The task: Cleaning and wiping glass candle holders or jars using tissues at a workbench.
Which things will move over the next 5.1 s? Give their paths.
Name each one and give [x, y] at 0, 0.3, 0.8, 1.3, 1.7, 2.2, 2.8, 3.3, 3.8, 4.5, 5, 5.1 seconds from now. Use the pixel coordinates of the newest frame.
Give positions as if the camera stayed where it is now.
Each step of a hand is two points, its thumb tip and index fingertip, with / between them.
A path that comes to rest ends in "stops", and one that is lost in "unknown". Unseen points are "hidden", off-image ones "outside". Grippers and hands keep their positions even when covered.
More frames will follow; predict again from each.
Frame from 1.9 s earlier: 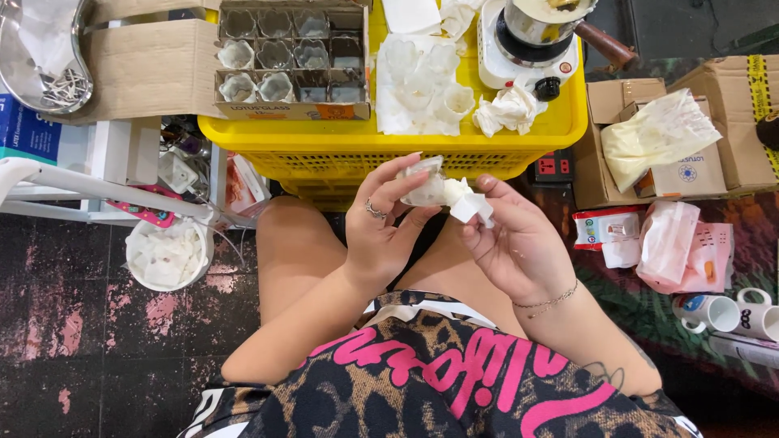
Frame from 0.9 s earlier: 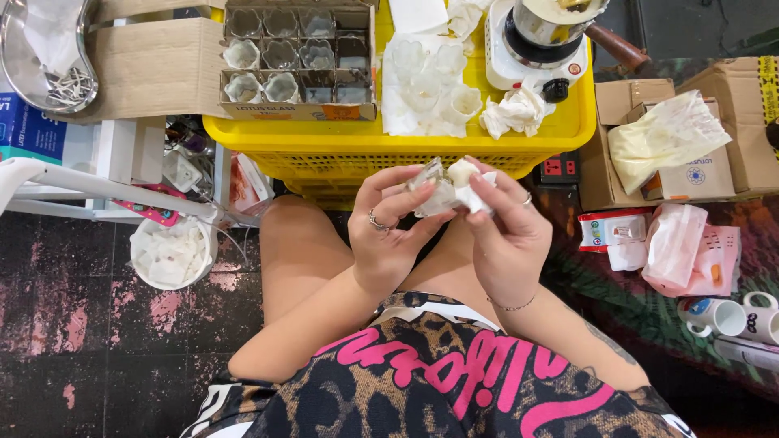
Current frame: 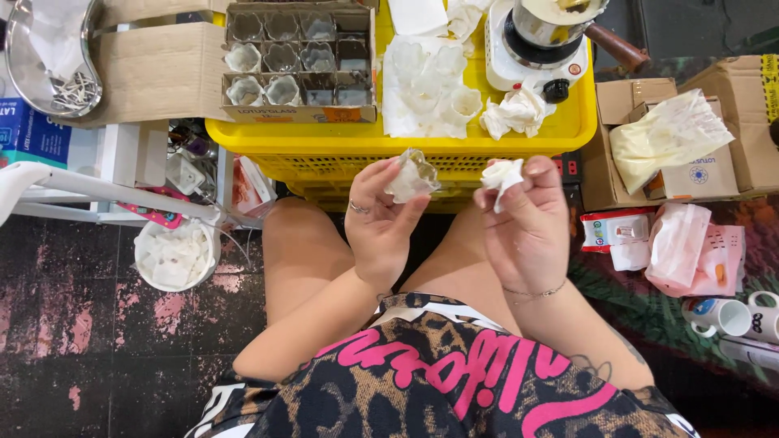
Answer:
small faceted glass candle holder: [413, 176] [392, 183] [373, 191] [380, 191] [392, 192] [406, 184] [456, 192] [507, 213] [515, 203] [524, 201] [468, 211] [464, 216]
small wax-stained tissue wad: [502, 179] [506, 181] [525, 138] [544, 97] [520, 101] [527, 101] hidden hidden hidden hidden hidden hidden
white tissue sheet: hidden hidden hidden hidden hidden hidden hidden hidden hidden [598, 211] [510, 212] [503, 219]
pink tissue pack: [693, 253] [693, 253] [693, 253] [693, 253] [693, 253] [693, 253] [693, 253] [693, 253] [680, 235] [696, 244] stops
left hand: [422, 201]/[397, 171] [373, 194]/[376, 165] [352, 205]/[354, 174] [361, 204]/[362, 174] [376, 204]/[374, 175] [387, 198]/[386, 173] [428, 180]/[455, 175] [491, 193]/[510, 195] [497, 181]/[520, 184] [513, 206]/[517, 179] [473, 245]/[462, 206] [469, 248]/[460, 211]
right hand: [513, 186]/[531, 170] [501, 188]/[532, 176] [452, 137]/[446, 132] [549, 125]/[541, 122] [524, 129]/[516, 119] [523, 140]/[511, 128] [639, 235]/[637, 231] [611, 244]/[631, 238] [724, 206]/[734, 210] [603, 242]/[608, 236] [493, 241]/[523, 234] [489, 242]/[520, 236]

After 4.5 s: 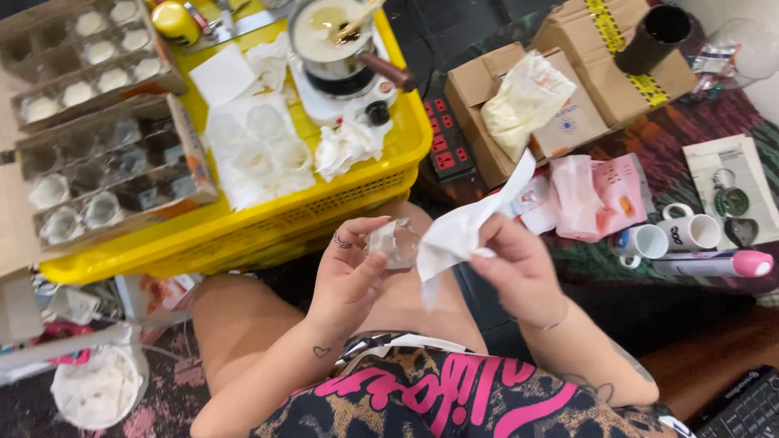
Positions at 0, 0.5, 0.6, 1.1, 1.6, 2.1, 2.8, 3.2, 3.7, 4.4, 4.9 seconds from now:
small faceted glass candle holder: [393, 243] [330, 282] [328, 288] [319, 290] [337, 281] [318, 291] [299, 286] [292, 280] [323, 268] [314, 267] [314, 264]
white tissue sheet: [463, 231] [376, 264] [370, 276] [375, 281] [360, 283] [346, 287] [338, 288] [358, 267] [368, 251] [370, 264] [329, 278]
left hand: [381, 254]/[381, 223] [350, 311]/[319, 282] [347, 315]/[318, 288] [282, 305]/[299, 257] [319, 261]/[318, 259] [296, 272]/[316, 261] [291, 279]/[281, 268] [271, 273]/[273, 267] [290, 248]/[308, 246] [271, 245]/[301, 246] [282, 255]/[294, 257]
right hand: [477, 260]/[479, 253] [372, 297]/[395, 283] [364, 302]/[390, 287] [361, 307]/[386, 300] [349, 301]/[357, 272] [347, 299]/[345, 276] [350, 287]/[325, 265] [385, 245]/[359, 222] [377, 229]/[370, 202] [392, 272]/[373, 264] [341, 295]/[328, 293]

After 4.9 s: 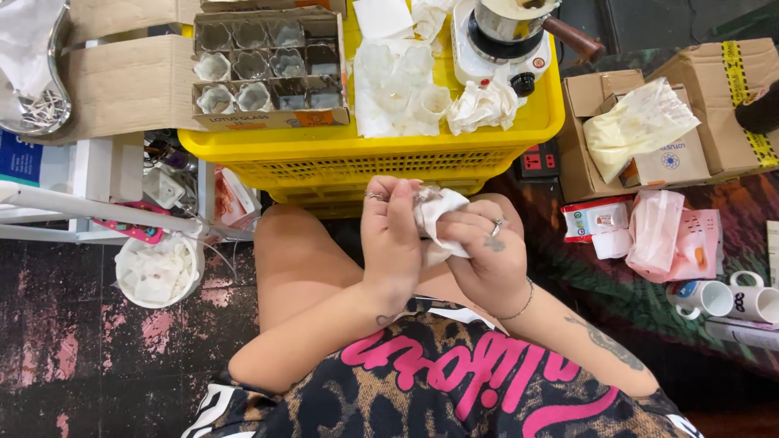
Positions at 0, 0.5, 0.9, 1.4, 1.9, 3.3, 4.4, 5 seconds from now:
small faceted glass candle holder: [425, 204] [433, 205] [430, 205] [439, 204] [443, 201] [444, 209] [437, 231] [440, 236]
white tissue sheet: [441, 219] [464, 211] [482, 199] [487, 201] [477, 200] [498, 228] [528, 223] [464, 223]
left hand: [400, 186]/[406, 192] [413, 191]/[423, 197] [413, 196]/[422, 180] [450, 222]/[440, 182] [450, 226]/[447, 197] [403, 199]/[443, 183] [411, 196]/[447, 206] [422, 205]/[433, 212]
right hand: [441, 240]/[440, 230] [461, 223]/[470, 204] [486, 203]/[498, 179] [488, 212]/[497, 187] [480, 216]/[496, 196] [499, 228]/[509, 215] [529, 212]/[524, 197] [453, 230]/[454, 216]

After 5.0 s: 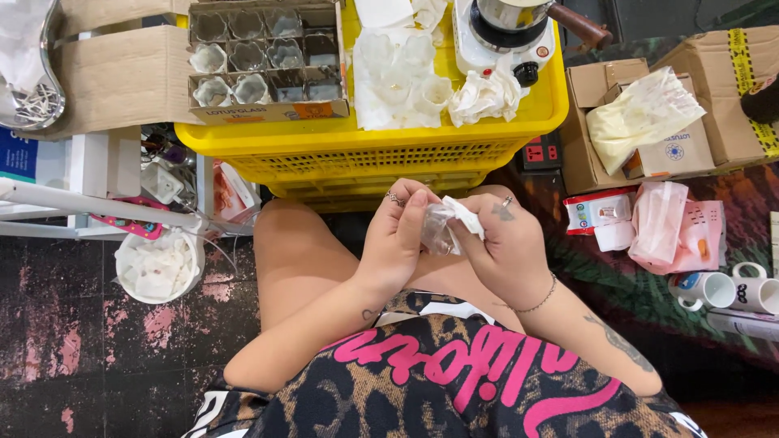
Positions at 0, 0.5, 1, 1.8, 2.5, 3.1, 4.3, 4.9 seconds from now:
small faceted glass candle holder: [439, 229] [440, 241] [442, 244] [445, 236] [449, 216] [441, 220] [441, 235] [428, 222]
white tissue sheet: [464, 215] [454, 229] [449, 229] [475, 197] [478, 199] [475, 205] [453, 219] [461, 233]
left hand: [421, 198]/[432, 205] [427, 197]/[436, 219] [430, 197]/[442, 216] [433, 202]/[446, 227] [425, 186]/[458, 207] [410, 182]/[448, 210] [436, 201]/[448, 240] [426, 192]/[434, 234]
right hand: [453, 222]/[454, 209] [455, 231]/[472, 232] [452, 232]/[435, 217] [472, 190]/[464, 189] [463, 203]/[474, 191] [464, 220]/[463, 189] [446, 221]/[439, 209] [456, 234]/[448, 227]

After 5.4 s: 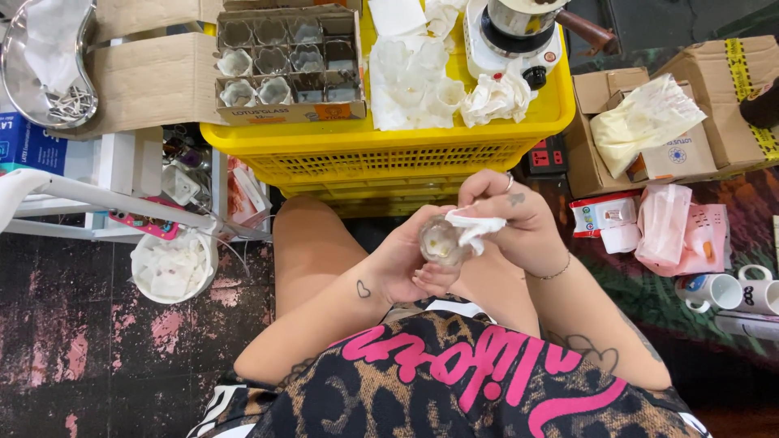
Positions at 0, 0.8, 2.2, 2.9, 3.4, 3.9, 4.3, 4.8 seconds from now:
small faceted glass candle holder: [442, 240] [447, 232] [427, 217] [311, 95] [315, 62] [306, 102] [294, 106] [294, 106]
white tissue sheet: [475, 227] [479, 227] [487, 180] outside outside outside outside outside
left hand: [445, 206]/[466, 255] [433, 199]/[453, 222] [405, 227]/[422, 177] [329, 98]/[308, 77] [322, 64]/[299, 20] [321, 102]/[291, 83] [310, 96]/[271, 76] [408, 94]/[377, 59]
right hand: [471, 226]/[463, 217] [470, 227]/[462, 216] [494, 162]/[476, 168] outside outside outside outside outside

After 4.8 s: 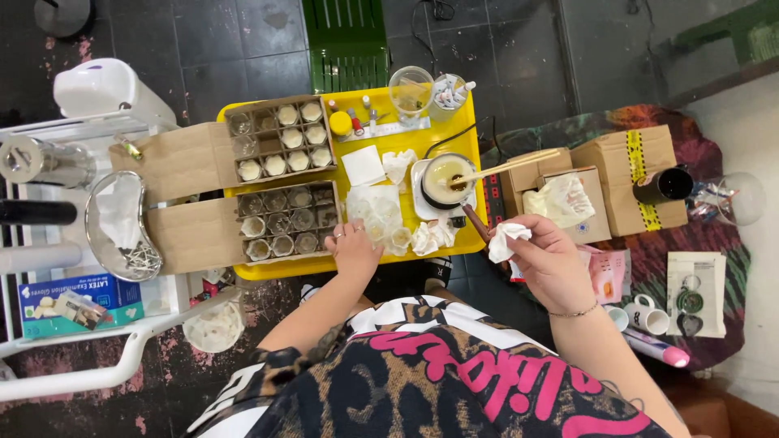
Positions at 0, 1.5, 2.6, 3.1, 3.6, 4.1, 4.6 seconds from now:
white tissue sheet: [506, 240] [396, 249] [388, 275] [385, 282] [403, 271] [395, 285] [402, 259]
small faceted glass candle holder: [374, 229] [360, 251] [379, 276] [379, 281] [376, 279] [374, 280] [381, 265]
left hand: [383, 248]/[362, 225] [370, 265]/[344, 241] [384, 288]/[370, 267] [384, 292]/[371, 269] [381, 296]/[371, 268] [365, 297]/[370, 260] [385, 282]/[374, 252]
right hand: [512, 239]/[510, 224] [395, 249]/[402, 230] [384, 278]/[390, 273] [384, 285]/[387, 281] [407, 267]/[400, 264] [396, 289]/[395, 276] [401, 260]/[398, 258]

